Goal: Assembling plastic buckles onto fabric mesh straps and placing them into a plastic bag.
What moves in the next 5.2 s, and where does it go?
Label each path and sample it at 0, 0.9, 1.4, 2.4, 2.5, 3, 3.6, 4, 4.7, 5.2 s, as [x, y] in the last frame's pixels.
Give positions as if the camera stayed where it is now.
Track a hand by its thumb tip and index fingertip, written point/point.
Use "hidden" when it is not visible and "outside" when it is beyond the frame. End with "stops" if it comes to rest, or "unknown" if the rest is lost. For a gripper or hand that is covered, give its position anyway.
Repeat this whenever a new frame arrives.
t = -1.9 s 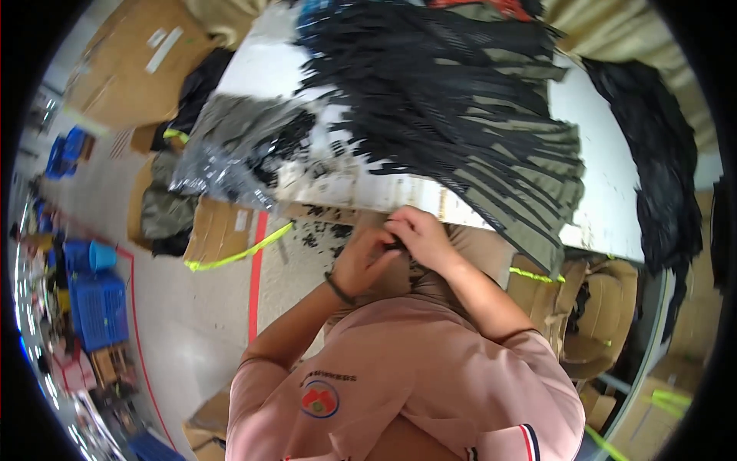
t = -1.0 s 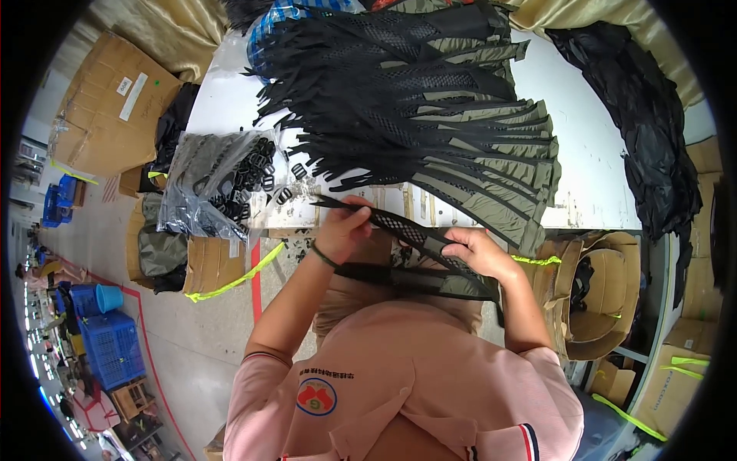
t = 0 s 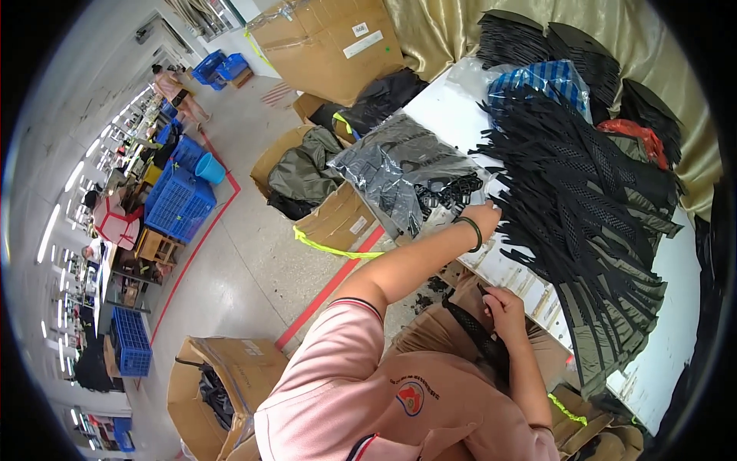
black and olive mesh strap: [489, 343] [513, 331] [514, 340] [513, 342] [512, 343] [512, 342] [509, 341] [509, 342] [508, 342] [512, 349]
black plastic buckle: [487, 237] [496, 285] [496, 294] [496, 296] [496, 297] [498, 296] [499, 292] [501, 300] [500, 306] [471, 310]
left hand: [489, 223]/[492, 218] [491, 274]/[495, 280] [496, 284]/[501, 292] [494, 288]/[502, 296] [494, 290]/[503, 297] [499, 285]/[504, 293] [496, 289]/[492, 289] [495, 299]/[493, 294] [497, 323]/[502, 304] [468, 330]/[474, 314]
right hand: [489, 297]/[486, 293] [507, 303]/[501, 298] [504, 303]/[507, 297] [500, 306]/[501, 302] [500, 310]/[502, 305] [502, 308]/[501, 303] [502, 308]/[505, 301] [496, 308]/[510, 303] [507, 304]/[516, 303] [511, 298]/[510, 298]

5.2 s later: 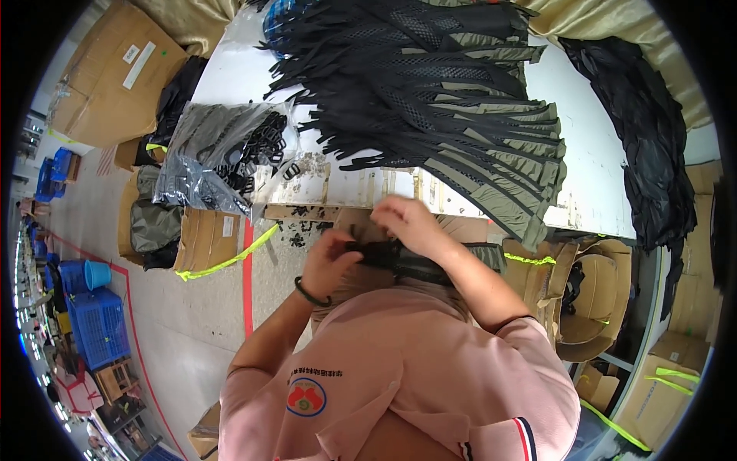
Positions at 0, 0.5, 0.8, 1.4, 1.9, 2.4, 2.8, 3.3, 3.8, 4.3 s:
black and olive mesh strap: [417, 259] [393, 261] [393, 261] [393, 261] [393, 261] [393, 261] [393, 261] hidden hidden hidden
black and olive mesh strap: [466, 191] [463, 190] [434, 223] [411, 247] [400, 244] [399, 241] [398, 246] [406, 258] stops
black plastic buckle: [291, 171] [291, 171] [291, 171] [294, 172] [299, 179] [330, 202] [350, 213] [352, 228] [355, 223] [358, 223]
left hand: [362, 266]/[357, 248] [394, 193]/[399, 190] [356, 183]/[354, 180] [301, 179]/[293, 167] [303, 188]/[299, 172] [330, 198]/[336, 192] [341, 207]/[347, 200] [347, 216]/[355, 210] stops
right hand: [382, 211]/[382, 211] [465, 191]/[470, 185] [472, 240]/[471, 232] [356, 206]/[351, 198] [346, 204]/[343, 196] [361, 204]/[358, 207] [362, 219]/[358, 223] [363, 234]/[362, 232] [365, 228]/[364, 228] [365, 226]/[365, 234]

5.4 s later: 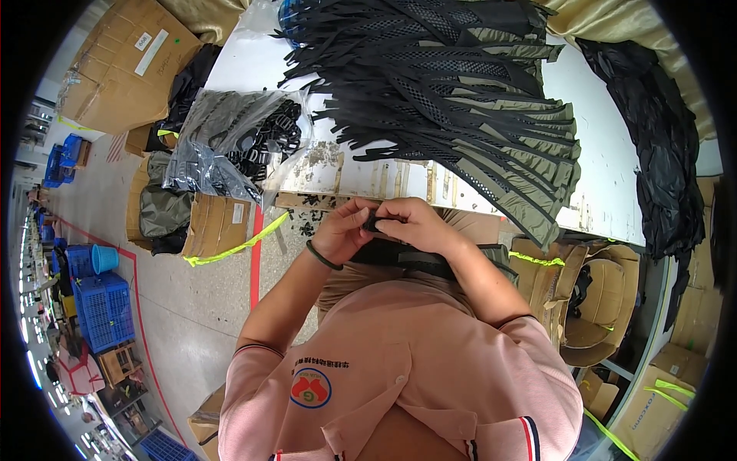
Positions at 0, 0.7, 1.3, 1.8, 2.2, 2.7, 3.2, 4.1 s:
black and olive mesh strap: [417, 254] [411, 253] [404, 259] [401, 259] [395, 255] [377, 245] stops
left hand: [363, 211]/[374, 207] [361, 209]/[371, 204] [367, 209]/[367, 209] [370, 222]/[368, 216] [375, 234]/[376, 224] [336, 221]/[328, 203] [279, 182]/[272, 179] [295, 181]/[290, 185]
right hand: [380, 227]/[382, 230] [376, 226]/[377, 225] [386, 216]/[383, 210] [378, 229]/[385, 215] [386, 207]/[380, 213] [376, 208]/[382, 202] [289, 170]/[277, 157] [303, 165]/[307, 165]

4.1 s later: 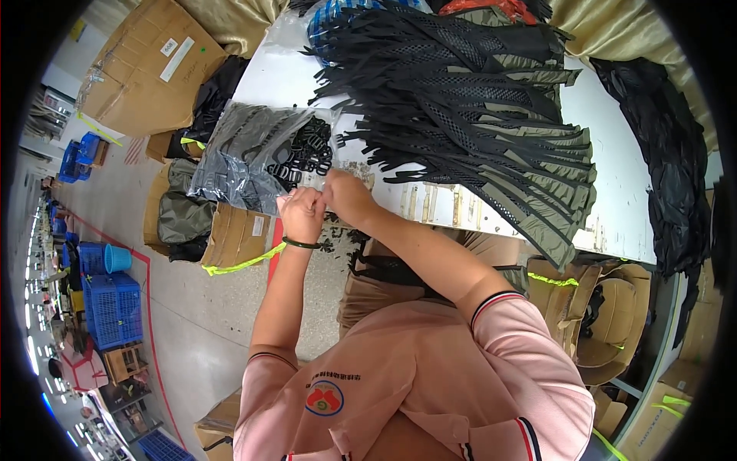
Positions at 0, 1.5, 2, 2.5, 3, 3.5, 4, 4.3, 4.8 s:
black and olive mesh strap: hidden [503, 207] [504, 215] [453, 261] [450, 257] [443, 264] [438, 270] [437, 274] [424, 273]
black plastic buckle: hidden hidden hidden hidden [322, 171] [360, 193] [392, 235] stops
left hand: [324, 199]/[320, 203] [315, 174]/[317, 167] [456, 212]/[459, 207] [380, 220]/[380, 217] [327, 179]/[320, 168] [350, 190]/[356, 192] [382, 220]/[391, 224] [386, 224]/[392, 226] [390, 225]/[397, 230]
right hand: [333, 184]/[337, 184] [359, 320]/[340, 303] [509, 216]/[514, 209] [497, 275]/[496, 261] [384, 238]/[383, 235] [396, 236]/[394, 227] [408, 240]/[402, 239] [406, 246]/[403, 243] [407, 246]/[407, 242]

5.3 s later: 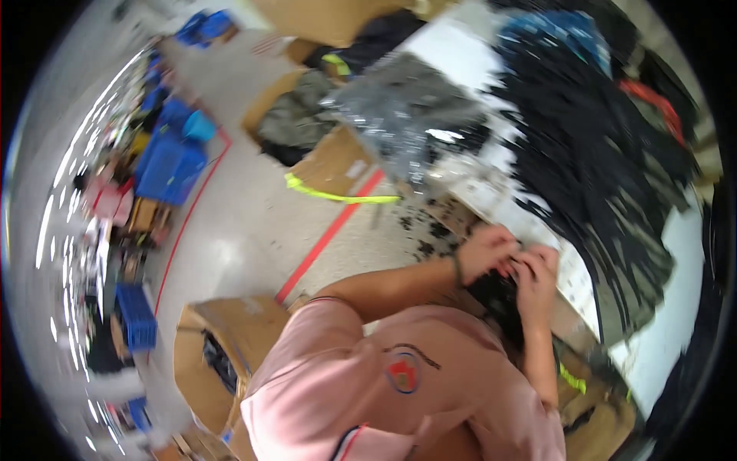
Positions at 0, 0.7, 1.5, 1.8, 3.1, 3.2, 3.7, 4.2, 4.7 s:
black and olive mesh strap: [504, 302] [512, 304] [526, 306] [526, 306] hidden hidden hidden hidden hidden
black and olive mesh strap: hidden hidden [596, 269] [596, 265] [537, 309] [537, 300] [533, 300] [547, 306] [548, 307]
black plastic buckle: hidden hidden hidden hidden hidden hidden [465, 141] [509, 241] [514, 246]
left hand: [516, 245]/[515, 248] [518, 274]/[516, 262] [470, 277]/[472, 262] [488, 267]/[493, 250] [490, 243]/[490, 240] [488, 230]/[489, 227] [467, 152]/[468, 141] [509, 236]/[513, 226] [502, 252]/[511, 240]
right hand: [523, 265]/[523, 258] [521, 269]/[533, 262] [533, 256]/[533, 254] [598, 267]/[604, 262] [501, 265]/[509, 247] [497, 254]/[502, 240] [490, 251]/[491, 249] [517, 249]/[509, 250] [517, 254]/[511, 256]

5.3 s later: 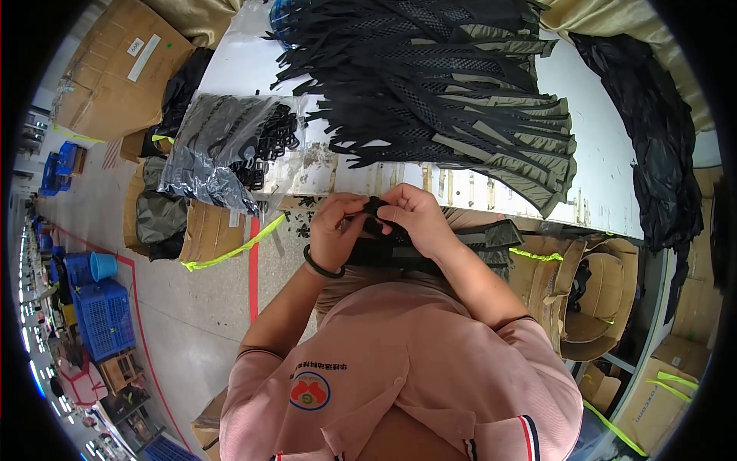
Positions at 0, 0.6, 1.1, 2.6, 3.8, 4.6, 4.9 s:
black plastic buckle: [372, 206] [367, 214] [373, 208] [391, 237] [375, 209] [383, 211] [386, 217]
left hand: [363, 216]/[364, 206] [358, 213]/[357, 201] [369, 206]/[368, 206] [385, 243]/[385, 234] [374, 208]/[365, 205] [391, 234]/[374, 213] [393, 242]/[381, 227]
right hand: [382, 210]/[383, 206] [376, 222]/[375, 213] [379, 232]/[379, 222] [393, 228]/[389, 234] [388, 223]/[392, 221] [396, 209]/[397, 209] [392, 221]/[394, 218]

